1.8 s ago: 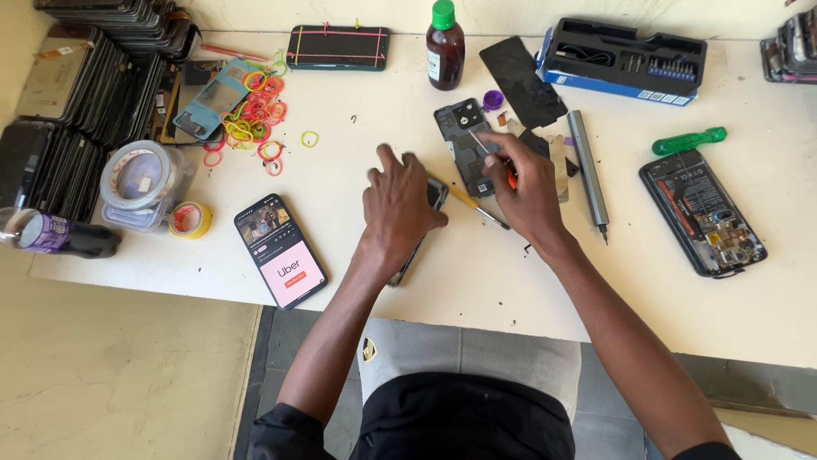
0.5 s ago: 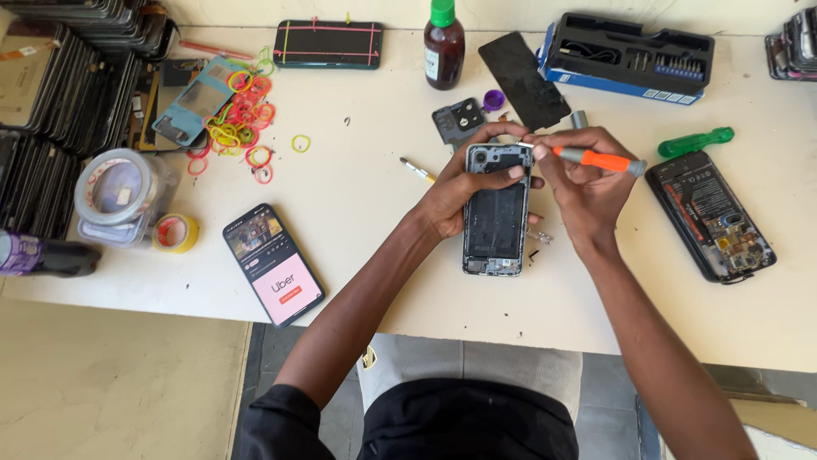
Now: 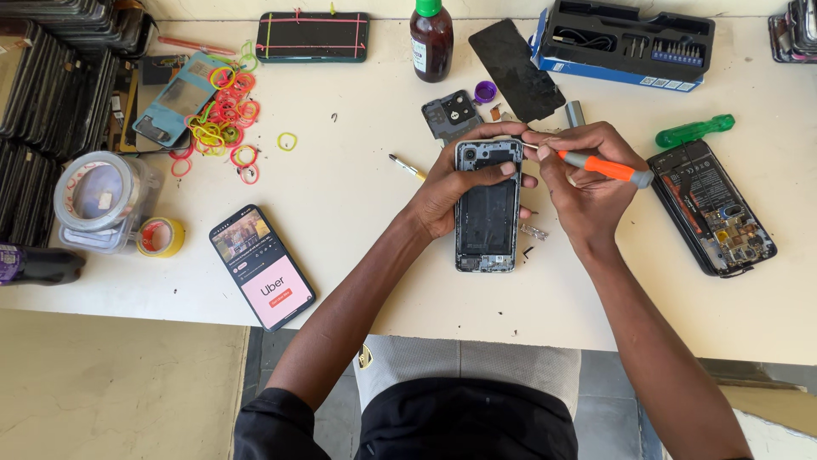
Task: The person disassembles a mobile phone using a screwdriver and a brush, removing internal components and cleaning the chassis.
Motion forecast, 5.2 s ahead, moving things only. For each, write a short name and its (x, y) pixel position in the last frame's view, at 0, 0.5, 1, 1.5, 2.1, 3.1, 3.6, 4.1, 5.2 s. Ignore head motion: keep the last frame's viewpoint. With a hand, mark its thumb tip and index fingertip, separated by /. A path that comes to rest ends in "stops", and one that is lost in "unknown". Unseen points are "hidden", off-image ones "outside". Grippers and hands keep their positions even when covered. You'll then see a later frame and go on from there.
opened phone chassis without battery: (488, 206) (488, 206) (485, 215) (481, 217) (476, 217) (483, 222) stops
orange and grey screwdriver: (587, 162) (564, 166) (561, 172) (557, 172) (549, 177) (566, 160) stops
left hand: (512, 172)/(524, 130) (508, 168)/(502, 142) (511, 167)/(508, 147) (512, 170)/(507, 152) (515, 172)/(505, 152) (494, 163)/(494, 151) (494, 163)/(495, 155) (483, 161)/(495, 154) (488, 155)/(499, 158)
right hand: (542, 147)/(554, 144) (523, 155)/(530, 148) (518, 159)/(527, 158) (514, 165)/(523, 159) (508, 171)/(516, 165) (522, 158)/(530, 156) (525, 163)/(532, 157) (526, 161)/(534, 153) (525, 162)/(529, 158)

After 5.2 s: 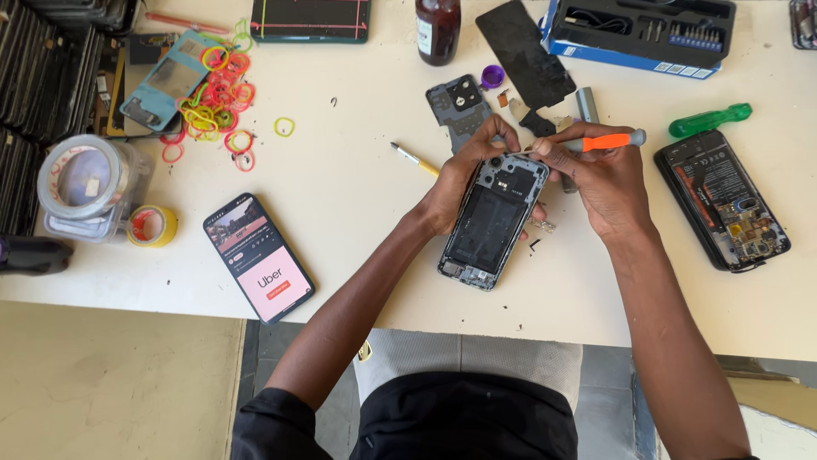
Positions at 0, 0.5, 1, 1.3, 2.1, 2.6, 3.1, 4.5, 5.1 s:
opened phone chassis without battery: (493, 221) (492, 221) (481, 221) (459, 223) (448, 228) (441, 228) (441, 229) stops
orange and grey screwdriver: (582, 144) (582, 143) (573, 156) (560, 166) (568, 176) (551, 182) stops
left hand: (501, 145)/(511, 148) (510, 151)/(511, 148) (500, 140)/(514, 154) (491, 134)/(506, 168) (499, 151)/(507, 184) (494, 162)/(503, 184) (495, 164)/(500, 185) stops
right hand: (538, 153)/(543, 149) (564, 139)/(569, 113) (562, 151)/(551, 140) (538, 177)/(538, 159) (545, 185)/(535, 169) (545, 185)/(531, 170) (535, 186)/(528, 178) (526, 185)/(523, 179) (523, 199)/(530, 178)

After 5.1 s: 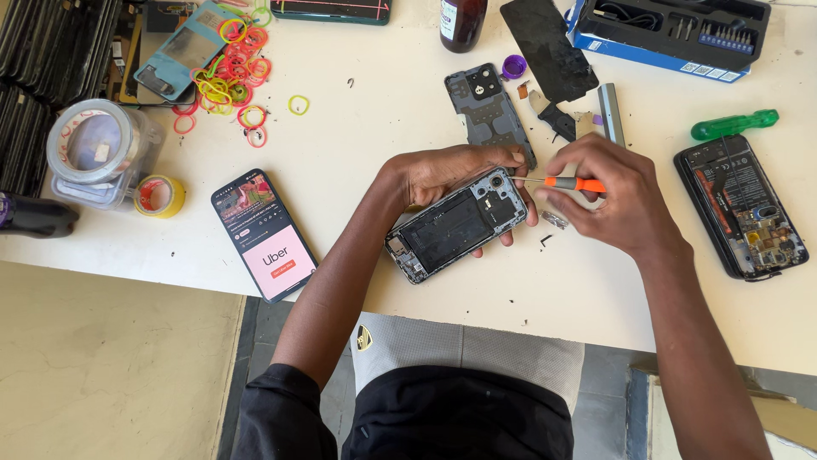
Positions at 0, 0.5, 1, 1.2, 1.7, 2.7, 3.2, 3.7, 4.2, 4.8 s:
opened phone chassis without battery: (456, 225) (456, 225) (478, 217) (494, 214) (496, 215) (493, 221) (496, 219) stops
orange and grey screwdriver: (574, 184) (572, 189) (570, 173) (576, 169) (576, 169) (563, 177) stops
left hand: (520, 158)/(521, 184) (521, 154)/(519, 185) (507, 109)/(540, 161) (504, 110)/(549, 149) (517, 123)/(546, 157) (516, 132)/(537, 163) (509, 123)/(536, 158) stops
right hand: (545, 194)/(553, 172) (540, 184)/(541, 177) (546, 170)/(546, 152) (545, 166)/(547, 151) (545, 167)/(537, 151) (544, 180)/(530, 160) (552, 178)/(535, 162) (547, 170)/(536, 159) (550, 164)/(538, 153) (545, 168)/(543, 153)

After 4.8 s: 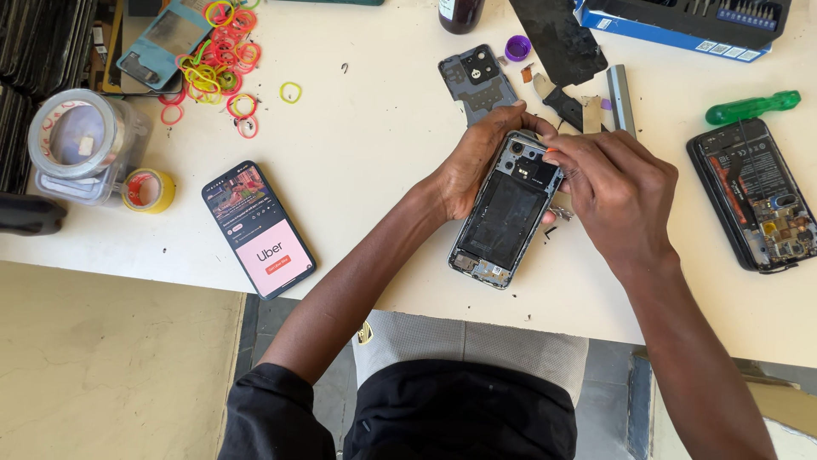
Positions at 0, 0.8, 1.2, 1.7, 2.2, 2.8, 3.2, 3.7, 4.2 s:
orange and grey screwdriver: (571, 164) (573, 162) (568, 152) (566, 158) (567, 156) (581, 157) (590, 155) (588, 162) (585, 163)
left hand: (520, 103)/(551, 137) (523, 120)/(551, 130) (524, 127)/(551, 122) (515, 108)/(546, 125) (514, 112)/(544, 128) (520, 101)/(557, 140) (521, 117)/(561, 134) (515, 119)/(560, 138) (515, 121)/(559, 139)
right hand: (556, 154)/(555, 139) (553, 157)/(556, 148) (573, 153)/(560, 136) (553, 152)/(556, 144) (548, 153)/(551, 137) (549, 153)/(564, 142) (562, 150)/(574, 138) (563, 151)/(570, 137) (555, 156)/(568, 137)

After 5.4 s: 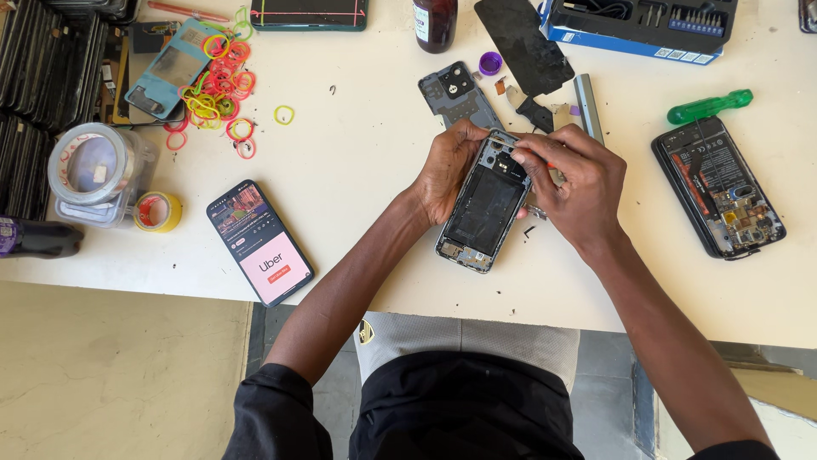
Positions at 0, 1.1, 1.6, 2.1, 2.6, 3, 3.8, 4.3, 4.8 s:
left hand: (483, 129)/(526, 147) (486, 126)/(529, 144) (482, 125)/(530, 144) (482, 119)/(533, 143) (486, 120)/(534, 148) (488, 121)/(536, 147) (487, 122)/(541, 132) stops
right hand: (516, 153)/(522, 138) (520, 151)/(521, 140) (520, 148)/(523, 135) (524, 149)/(526, 136) (528, 146)/(531, 135) (530, 144)/(531, 132) (520, 155)/(521, 144) (514, 155)/(521, 149) (509, 167)/(516, 153)

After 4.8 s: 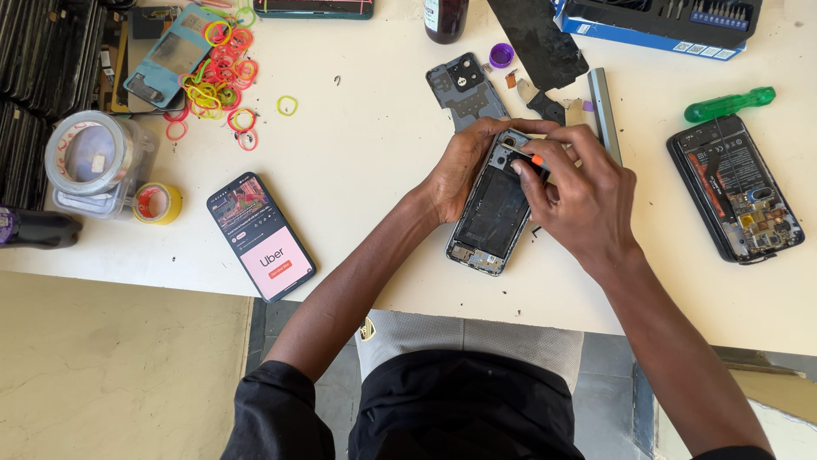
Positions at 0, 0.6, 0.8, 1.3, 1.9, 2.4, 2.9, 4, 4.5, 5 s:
orange and grey screwdriver: (553, 166) (555, 170) (555, 164) (551, 169) (552, 166) (555, 168) (569, 156) stops
left hand: (502, 121)/(552, 127) (521, 144)/(553, 127) (519, 134)/(549, 126) (498, 98)/(548, 124) (495, 100)/(550, 128) (493, 99)/(553, 132) (498, 105)/(540, 138) (506, 110)/(548, 135) (509, 114)/(545, 138) (511, 117)/(547, 147)
right hand: (523, 163)/(531, 149) (532, 168)/(542, 149) (539, 156)/(544, 147) (528, 163)/(536, 148) (525, 161)/(530, 145) (533, 152)/(531, 142) (558, 141)/(550, 132) (552, 146)/(542, 133) (544, 148)/(536, 132) (542, 159)/(527, 141)

